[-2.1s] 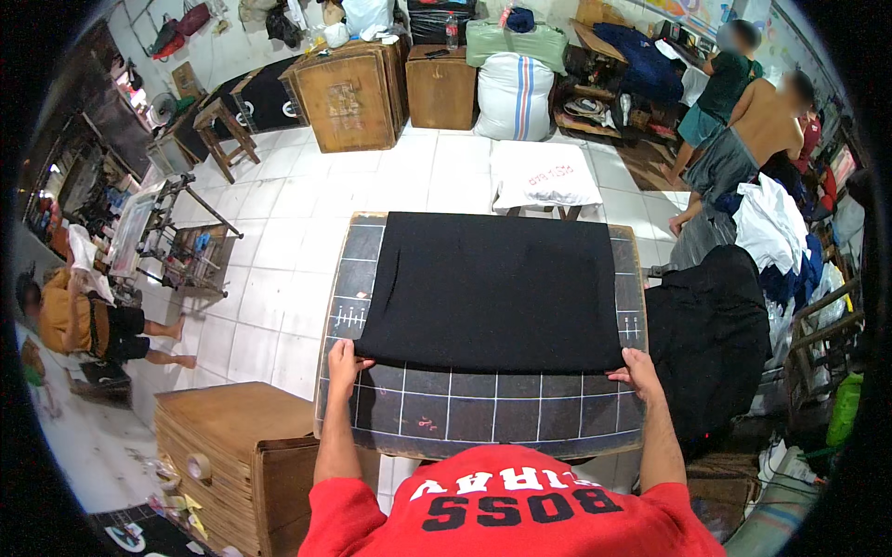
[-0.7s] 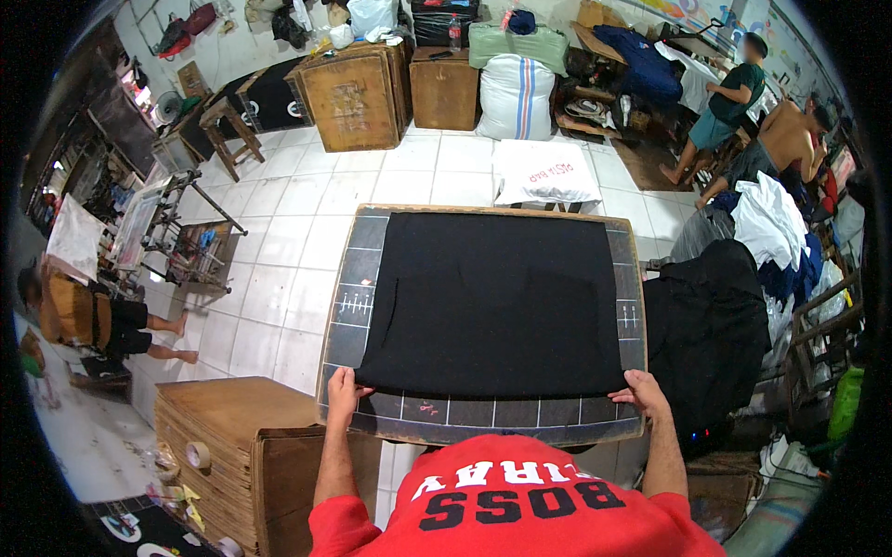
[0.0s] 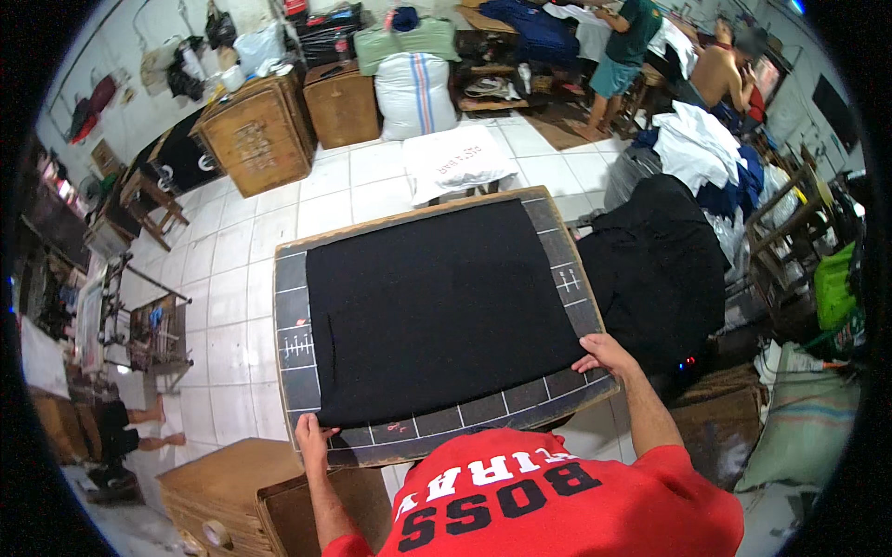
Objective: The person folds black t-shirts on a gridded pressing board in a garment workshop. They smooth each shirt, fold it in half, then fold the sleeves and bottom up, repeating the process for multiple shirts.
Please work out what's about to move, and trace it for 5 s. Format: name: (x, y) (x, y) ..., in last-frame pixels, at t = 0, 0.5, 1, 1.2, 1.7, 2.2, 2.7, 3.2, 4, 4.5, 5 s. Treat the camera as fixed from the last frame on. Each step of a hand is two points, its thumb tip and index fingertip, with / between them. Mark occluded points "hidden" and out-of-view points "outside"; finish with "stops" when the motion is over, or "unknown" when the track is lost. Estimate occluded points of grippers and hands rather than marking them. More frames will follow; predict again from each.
left hand: (310, 413)/(321, 418) (308, 414)/(318, 420) (310, 418)/(319, 423) (310, 418)/(319, 422) (306, 416)/(313, 421) (306, 419)/(314, 423) (306, 421)/(314, 425) (308, 422)/(313, 429) (362, 304)/(350, 287) (310, 257)/(303, 260) (361, 281)/(348, 260)
right hand: (582, 338)/(577, 347) (581, 341)/(575, 348) (583, 342)/(578, 351) (584, 343)/(580, 351) (584, 347)/(579, 353) (582, 349)/(580, 356) (583, 351)/(580, 359) (583, 352)/(580, 359) (520, 272)/(518, 253) (471, 254)/(464, 233) (506, 239)/(520, 215)

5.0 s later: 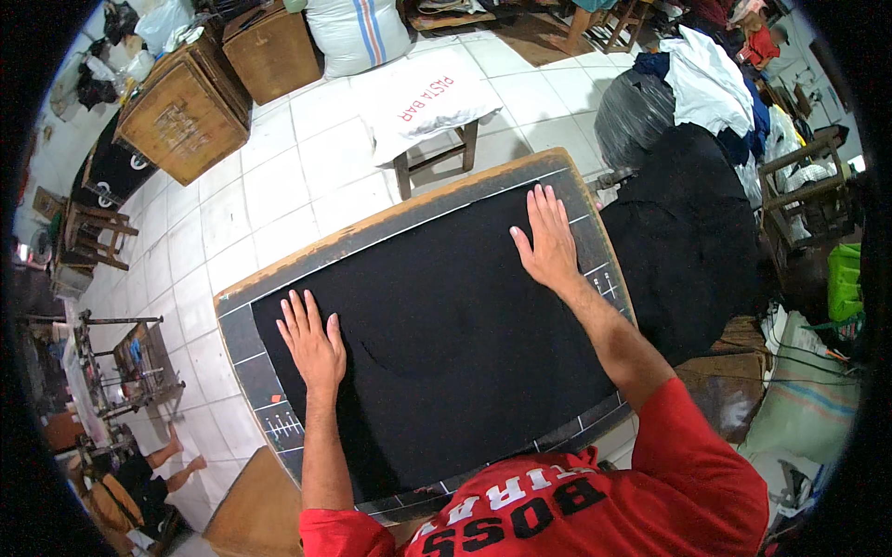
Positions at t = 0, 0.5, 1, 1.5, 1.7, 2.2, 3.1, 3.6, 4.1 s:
black t-shirt fabric panel: (435, 341) (430, 345) (430, 369) (442, 397) (451, 397) (462, 404) (433, 395) (412, 381) (420, 365)
left hand: (330, 317)/(305, 292) (338, 361)/(319, 335) (373, 429)/(367, 426) (425, 520)/(424, 515) (431, 526)/(431, 519) (426, 528)/(433, 524) (384, 482)/(384, 479) (322, 443)/(321, 442) (282, 352)/(276, 355)
right hand: (517, 230)/(533, 193) (514, 296)/(519, 255) (571, 333)/(571, 322) (617, 417)/(606, 417) (616, 428)/(603, 429) (603, 442)/(596, 445) (442, 450)/(432, 428) (309, 352)/(285, 325) (284, 323)/(264, 293)

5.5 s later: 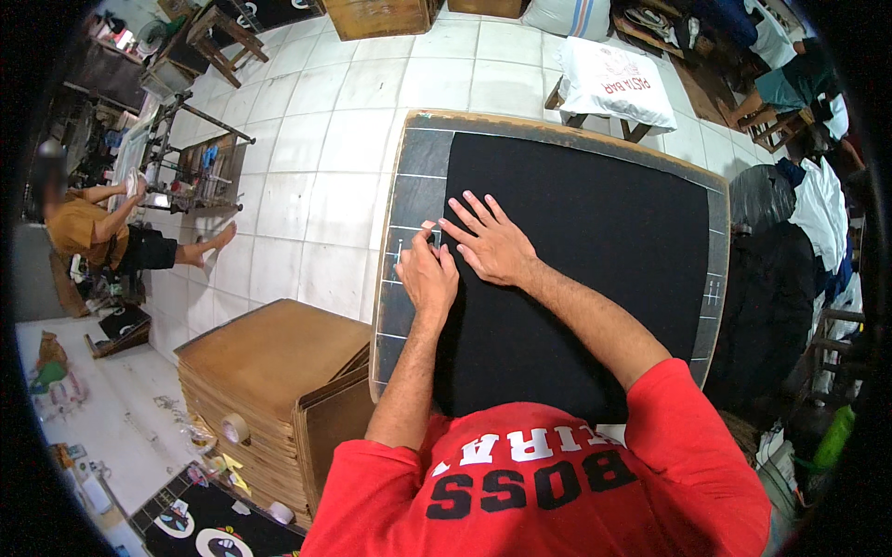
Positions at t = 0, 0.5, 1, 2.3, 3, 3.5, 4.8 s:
black t-shirt fabric panel: (578, 272) (575, 269) (567, 281) (580, 314) (599, 312) (603, 275) (616, 272)
left hand: (444, 248)/(429, 232) (441, 292)/(428, 275) (438, 343)/(422, 326) (443, 359)/(425, 341) (502, 416)/(499, 382) (662, 291)/(669, 254) (673, 330)/(691, 310)

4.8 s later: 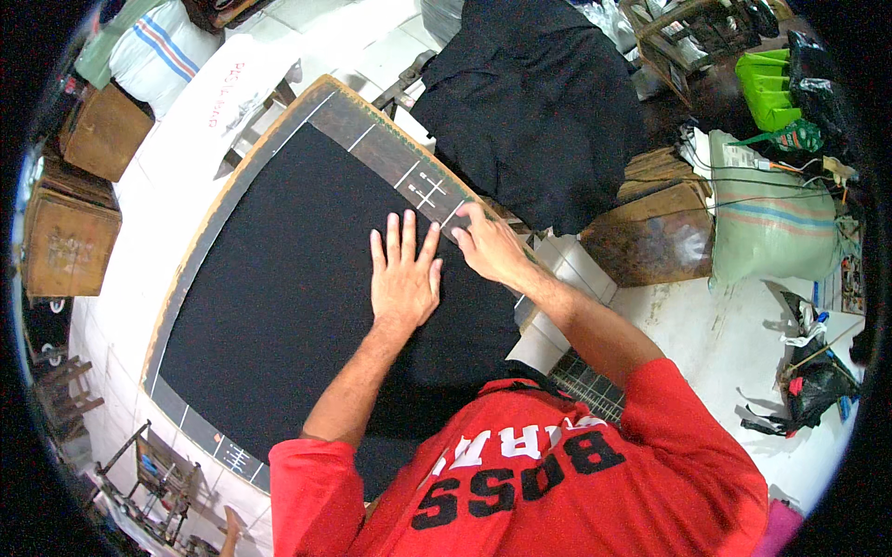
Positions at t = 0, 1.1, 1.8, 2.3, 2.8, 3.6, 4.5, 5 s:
black t-shirt fabric panel: (328, 299) (336, 313) (316, 327) stops
left hand: (438, 261)/(434, 223) (440, 304)/(411, 266) (434, 339)/(408, 299) (465, 333)/(439, 301) (475, 332)/(448, 302) (332, 446)/(296, 449) (338, 464)/(304, 471) (327, 458)/(295, 466)
right hand: (457, 232)/(465, 215) (490, 292)/(504, 265) (564, 285)/(568, 271) (559, 334)/(557, 331) (572, 354)/(568, 358) (439, 279)/(453, 235) (254, 232)/(232, 195) (227, 317)/(198, 285)

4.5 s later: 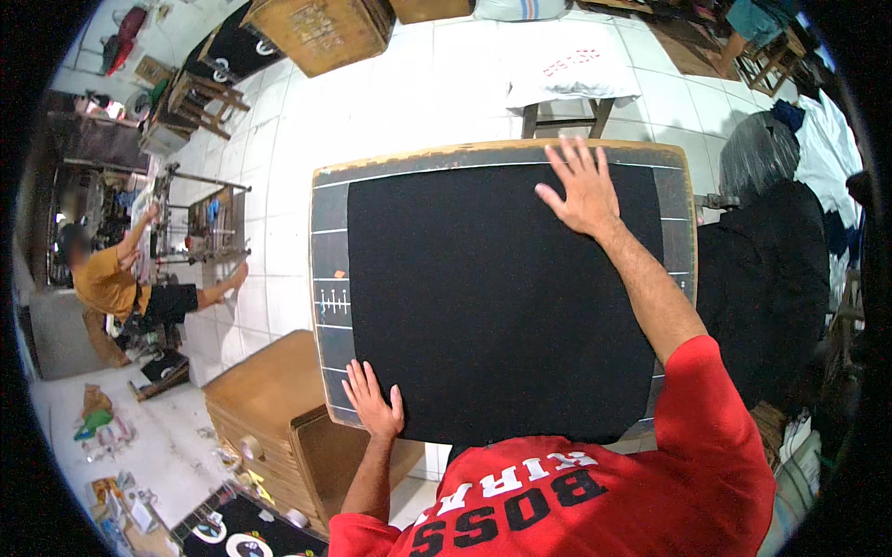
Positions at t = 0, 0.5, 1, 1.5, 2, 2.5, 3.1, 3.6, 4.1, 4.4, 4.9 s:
wooden board with yellow grid: (334, 466) (334, 466) (334, 466) (334, 466) (352, 468) (389, 471) (353, 474) (324, 480) (432, 434) (383, 476) (411, 362)
left hand: (395, 387)/(364, 363) (394, 375)/(365, 354) (406, 489)/(381, 493) (462, 496)/(462, 493) (472, 500)/(471, 499) (412, 532)/(419, 518) (415, 489)/(416, 475) (345, 457)/(353, 447) (390, 462)/(399, 460) (375, 465)/(386, 445) (308, 526)/(322, 512)
right hand: (542, 189)/(552, 147) (462, 216)/(468, 173) (387, 421)/(367, 387) (340, 432)/(335, 402) (317, 407)/(321, 392) (367, 397)/(377, 390) (312, 521)/(308, 501) outside/(565, 543) (601, 468)/(621, 449) (633, 542)/(650, 520) (661, 459)/(660, 436)

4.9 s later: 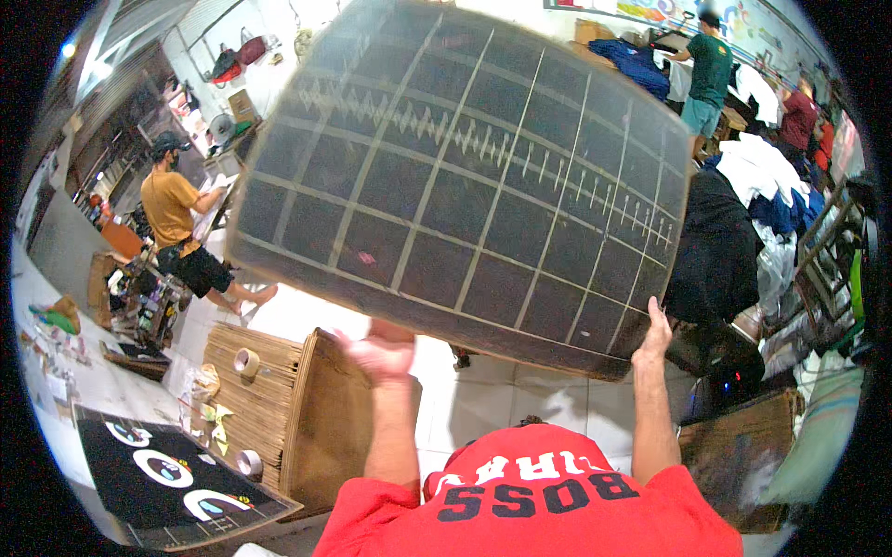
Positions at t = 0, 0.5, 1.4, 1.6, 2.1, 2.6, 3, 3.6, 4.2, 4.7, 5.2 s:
wooden board with yellow grid: (481, 188) (524, 297) (512, 247) (510, 243) (519, 242) (521, 241) stops
left hand: (330, 329)/(369, 292) (322, 383)/(355, 367) (368, 304)/(372, 301) (367, 304)/(363, 305) (358, 289)/(357, 304) (369, 282)/(367, 309) stops
right hand: (654, 300)/(649, 303) (692, 351)/(689, 359) (665, 274)/(665, 282) (654, 271)/(655, 272) (653, 273)/(655, 274) (648, 262)/(649, 277) (636, 259)/(652, 248) (559, 259)/(563, 244) (563, 257)/(563, 244) (568, 248)/(569, 245) (566, 243)/(566, 241)

